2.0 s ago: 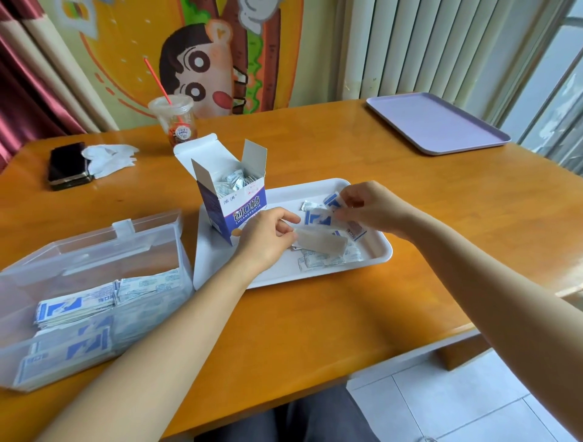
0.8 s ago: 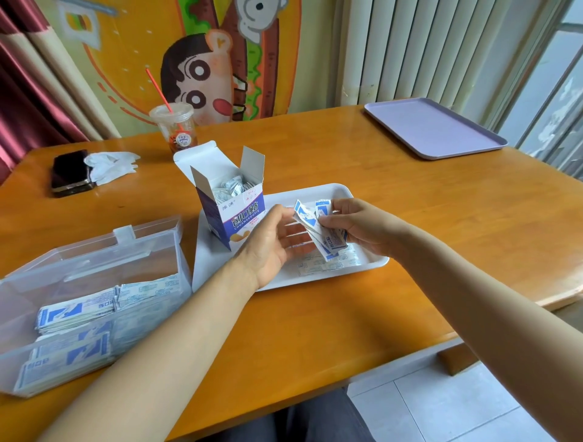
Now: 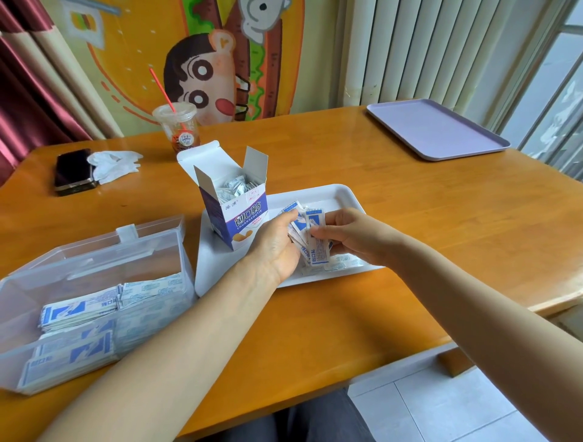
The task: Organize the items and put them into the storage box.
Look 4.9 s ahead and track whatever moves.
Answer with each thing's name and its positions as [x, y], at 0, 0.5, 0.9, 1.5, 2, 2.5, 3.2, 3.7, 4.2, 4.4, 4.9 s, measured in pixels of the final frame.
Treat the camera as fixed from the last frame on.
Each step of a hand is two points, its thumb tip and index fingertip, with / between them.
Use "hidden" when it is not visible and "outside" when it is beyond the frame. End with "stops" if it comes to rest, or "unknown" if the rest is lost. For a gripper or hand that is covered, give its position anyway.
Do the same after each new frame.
small stack of blue-printed bandages: [308, 234] [287, 240] [297, 246] [281, 223] [281, 220] [282, 222] [298, 227] [292, 242] [284, 246] [282, 249] [249, 208]
single blue-printed bandage: hidden hidden [292, 257] [292, 257] [292, 257] [322, 240] hidden hidden hidden hidden hidden
left hand: [299, 215]/[310, 212] [275, 241]/[278, 221] [273, 250]/[281, 239] [267, 241]/[270, 229] [268, 225]/[275, 230] [269, 230]/[278, 230] [285, 231]/[284, 240] [272, 244]/[276, 232] [265, 254]/[262, 239] [264, 256]/[259, 242] [225, 212]/[230, 208]
right hand: [309, 231]/[305, 239] [281, 244]/[290, 248] [306, 252]/[304, 247] [310, 250]/[310, 237] [320, 236]/[320, 222] [322, 244]/[319, 228] [297, 239]/[303, 220] [300, 244]/[308, 242] [297, 246]/[292, 244] [299, 248]/[292, 247] [271, 207]/[267, 196]

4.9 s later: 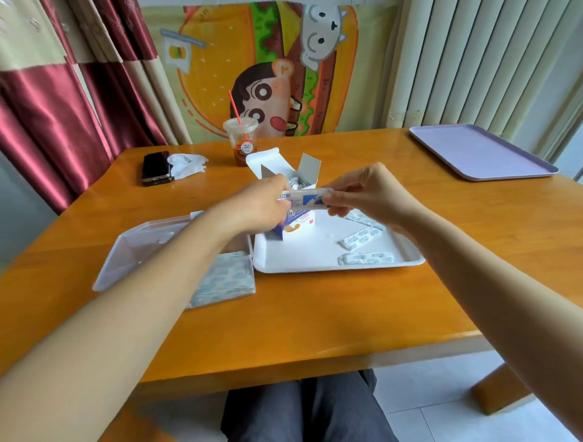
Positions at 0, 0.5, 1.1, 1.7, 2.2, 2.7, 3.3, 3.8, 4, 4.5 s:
blue and white cardboard bandage box: [291, 208] [291, 208] [291, 208] [291, 208] [291, 208] [300, 191] [319, 185] [330, 191] [328, 187] [294, 181]
small stack of blue-printed bandages: [305, 199] [187, 212] [155, 267] [153, 268] [166, 265] stops
loose heap of wrapped bandages: hidden hidden hidden hidden hidden hidden hidden hidden [358, 208] [344, 212]
left hand: [287, 200]/[289, 198] [156, 221]/[156, 224] [119, 247]/[108, 236] [115, 248]/[116, 245] [176, 204]/[177, 196] [303, 206]/[286, 187] [320, 193]/[299, 188] [326, 187]/[319, 181] [325, 183]/[308, 177] [291, 178]/[264, 188]
right hand: [324, 198]/[321, 190] [202, 201]/[189, 188] [175, 262]/[168, 261] [166, 266]/[161, 271] [215, 173]/[217, 185] [304, 202]/[304, 198] [340, 181]/[336, 183] [351, 186]/[345, 187] [354, 198]/[357, 199] [379, 231]/[379, 228]

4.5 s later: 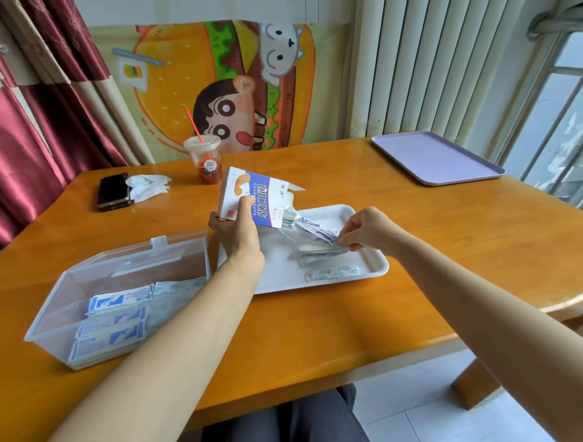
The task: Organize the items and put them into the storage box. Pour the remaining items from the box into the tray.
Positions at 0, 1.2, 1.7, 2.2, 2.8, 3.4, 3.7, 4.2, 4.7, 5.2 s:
blue and white cardboard bandage box: [256, 199] [252, 202] [304, 148] [295, 179] [279, 185] [87, 190] [30, 202] [43, 275] stops
clear plastic storage box: [130, 301] [130, 301] [130, 301] [130, 301] [130, 301] [130, 301] [130, 301] [130, 301] [147, 305] [132, 276]
loose heap of wrapped bandages: [308, 227] [317, 242] [308, 249] stops
left hand: [250, 197]/[225, 208] [249, 201]/[242, 208] [311, 156]/[275, 105] [299, 177]/[263, 156] [275, 198]/[231, 141] [81, 222]/[26, 189] [40, 241]/outside [44, 294]/outside [150, 290]/[137, 293] [160, 249]/[170, 238]
right hand: [343, 243]/[344, 240] [326, 212]/[317, 211] [329, 182]/[311, 188] [331, 198]/[317, 198] [302, 184]/[298, 188] [95, 220]/[66, 221] [45, 240]/[9, 220] [116, 269]/[108, 273] [177, 310]/[179, 297] [179, 235]/[185, 234]

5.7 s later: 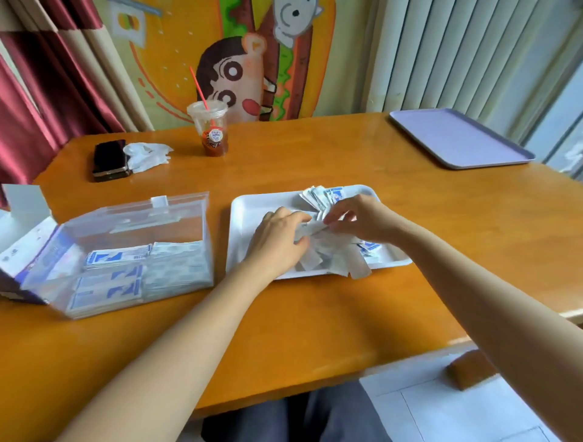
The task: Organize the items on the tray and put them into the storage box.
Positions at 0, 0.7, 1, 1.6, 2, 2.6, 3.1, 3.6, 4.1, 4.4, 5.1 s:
bunch of pale wrapped bandages: [317, 200] [312, 201] [308, 168] [282, 206] [276, 206] [286, 189] [295, 192] [273, 202] [280, 202] [307, 190] [292, 201]
bunch of blue-printed bandages: hidden hidden hidden hidden hidden [269, 215] [268, 215] [252, 209] [259, 212] [281, 215] [275, 209]
left hand: [302, 235]/[308, 218] [313, 230]/[307, 218] [306, 184]/[295, 187] [274, 192]/[285, 185] [273, 199]/[288, 192] [278, 205]/[283, 199] [267, 211]/[270, 203] [271, 207]/[270, 200] [267, 215]/[273, 205] [269, 212]/[281, 201] [276, 213]/[272, 183]
right hand: [333, 228]/[327, 226] [321, 205]/[339, 202] [314, 182]/[314, 180] [334, 192]/[342, 178] [280, 211]/[294, 212] [288, 200]/[295, 207] [297, 204]/[298, 202] [276, 216]/[279, 215] [283, 213]/[285, 213] [303, 199]/[300, 200] [289, 214]/[289, 210]

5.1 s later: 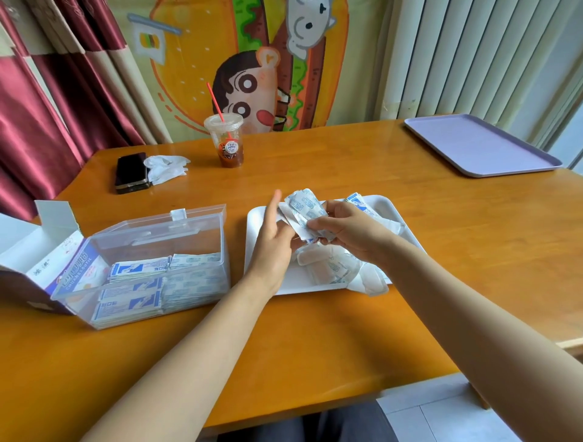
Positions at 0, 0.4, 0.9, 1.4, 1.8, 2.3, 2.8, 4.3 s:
bunch of pale wrapped bandages: [308, 213] [323, 205] [324, 211] [319, 210] [327, 215] [332, 214] [304, 240] [163, 230]
bunch of blue-printed bandages: [291, 221] [287, 222] [284, 230] [290, 227] [288, 239] [294, 240] [278, 250] [278, 250]
left hand: [293, 226]/[288, 196] [295, 218]/[307, 209] [293, 225]/[296, 215] [299, 218]/[315, 211] [290, 229]/[297, 229] [278, 230]/[263, 212] [294, 234]/[286, 244] [169, 219]/[148, 238]
right hand: [306, 226]/[305, 222] [317, 217]/[317, 215] [318, 218]/[311, 215] [312, 219]/[302, 214] [322, 224]/[321, 223] [330, 223]/[330, 224] [311, 251]/[323, 247] [195, 220]/[193, 218]

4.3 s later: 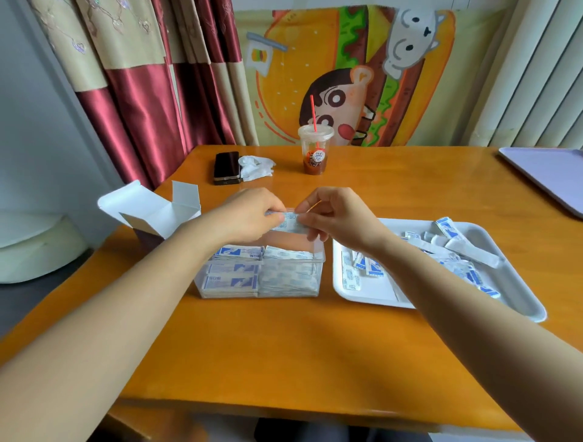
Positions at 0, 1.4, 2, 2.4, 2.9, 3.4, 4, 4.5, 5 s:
bunch of pale wrapped bandages: [290, 221] [300, 257] [299, 257] [314, 251] stops
bunch of blue-printed bandages: [367, 263] [367, 263] [367, 263] [367, 263] [367, 263] [403, 251] [419, 228] [420, 225] [419, 235]
left hand: [281, 213]/[265, 227] [291, 252]/[286, 249] [296, 252]/[296, 243] [371, 211]/[374, 215] [363, 267]/[367, 265] [379, 251]/[358, 231] [381, 240]/[374, 244] [381, 228]/[390, 227] [385, 237]/[388, 240]
right hand: [303, 218]/[301, 216] [309, 239]/[304, 235] [311, 238]/[306, 236] [396, 231]/[393, 237] [409, 259]/[411, 252] [392, 255]/[408, 249] [414, 232]/[420, 236] [403, 233]/[404, 234] [393, 244]/[413, 258]

